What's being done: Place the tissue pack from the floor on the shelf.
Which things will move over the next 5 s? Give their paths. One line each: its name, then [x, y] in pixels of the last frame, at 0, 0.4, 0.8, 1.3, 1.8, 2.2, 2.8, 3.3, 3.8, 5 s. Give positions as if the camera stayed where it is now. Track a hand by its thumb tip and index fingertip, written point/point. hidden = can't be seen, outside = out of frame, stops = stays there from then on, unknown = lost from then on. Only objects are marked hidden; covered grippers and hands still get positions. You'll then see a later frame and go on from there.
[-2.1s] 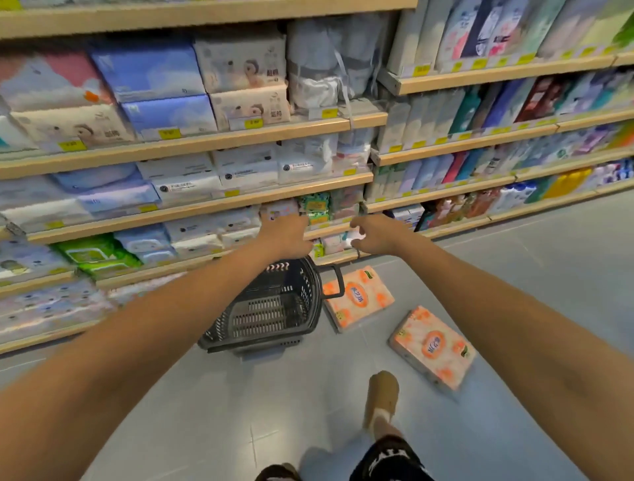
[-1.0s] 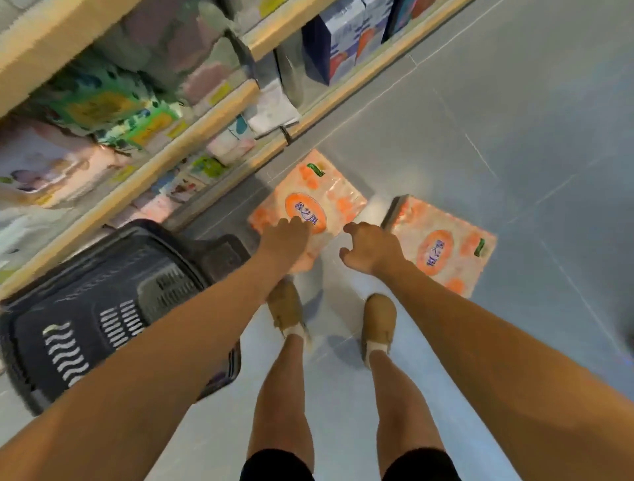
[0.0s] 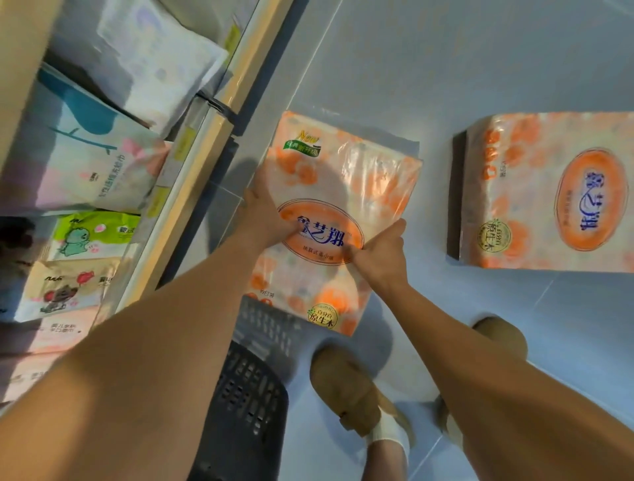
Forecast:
orange and white tissue pack: [322, 228] [355, 196] hidden hidden hidden hidden hidden hidden hidden hidden
left hand: [301, 224]/[262, 164] [324, 186]/[265, 142] unknown
right hand: [341, 242]/[386, 221] [392, 214]/[444, 182] unknown

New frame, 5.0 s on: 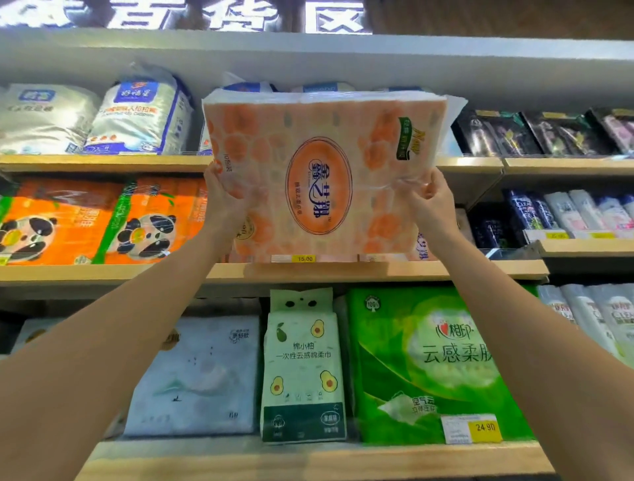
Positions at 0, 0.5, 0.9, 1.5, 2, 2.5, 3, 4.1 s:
orange and white tissue pack: [321, 184] [310, 200] [304, 218] [304, 221] [303, 224] [303, 224] [302, 225] hidden
left hand: [267, 183]/[223, 163] [268, 204]/[228, 182] [265, 219]/[221, 191] [266, 221]/[237, 197] [273, 226]/[250, 205] [280, 231]/[259, 209] [276, 234]/[259, 214] outside
right hand: [394, 181]/[407, 175] [372, 201]/[391, 183] [357, 218]/[370, 210] [350, 224]/[369, 214] [343, 238]/[361, 213] [338, 234]/[357, 210] [342, 226]/[351, 214] outside

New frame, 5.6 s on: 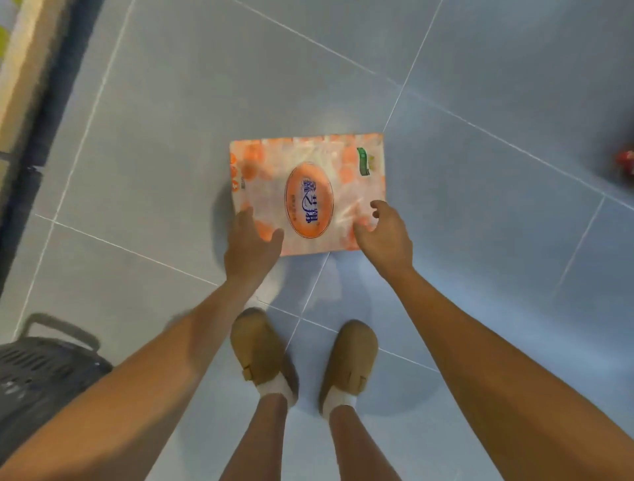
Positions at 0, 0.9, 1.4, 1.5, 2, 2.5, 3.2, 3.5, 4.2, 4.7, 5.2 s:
orange and white tissue pack: [309, 198] [306, 184] hidden hidden hidden hidden hidden hidden hidden hidden hidden
left hand: [280, 227]/[255, 204] [274, 191]/[221, 167] unknown
right hand: [357, 221]/[372, 202] [350, 174]/[381, 157] unknown

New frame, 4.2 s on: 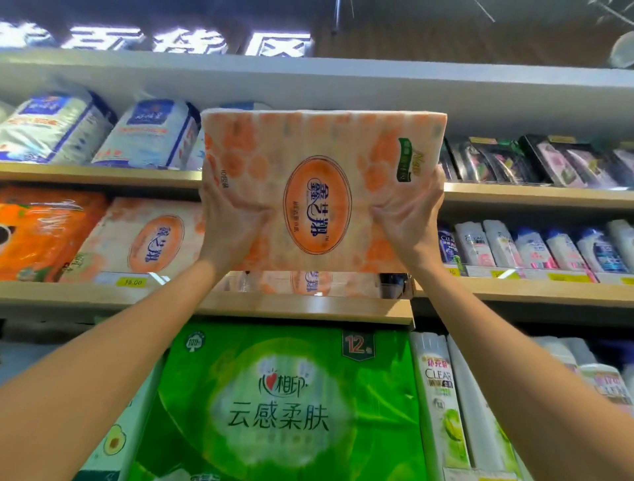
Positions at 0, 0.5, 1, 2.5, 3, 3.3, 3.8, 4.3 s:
orange and white tissue pack: [318, 201] [319, 219] [314, 238] [313, 250] stops
left hand: [279, 207]/[211, 153] [279, 224]/[222, 178] [272, 244]/[236, 195] [287, 241]/[262, 213] [283, 240]/[261, 221] [284, 242]/[264, 223] [287, 253]/[266, 223] [287, 254]/[268, 228]
right hand: [373, 205]/[435, 169] [369, 222]/[423, 189] [359, 241]/[406, 205] [352, 246]/[374, 220] [348, 248]/[367, 230] [348, 248]/[366, 231] [353, 250]/[371, 229] [352, 253]/[370, 235]

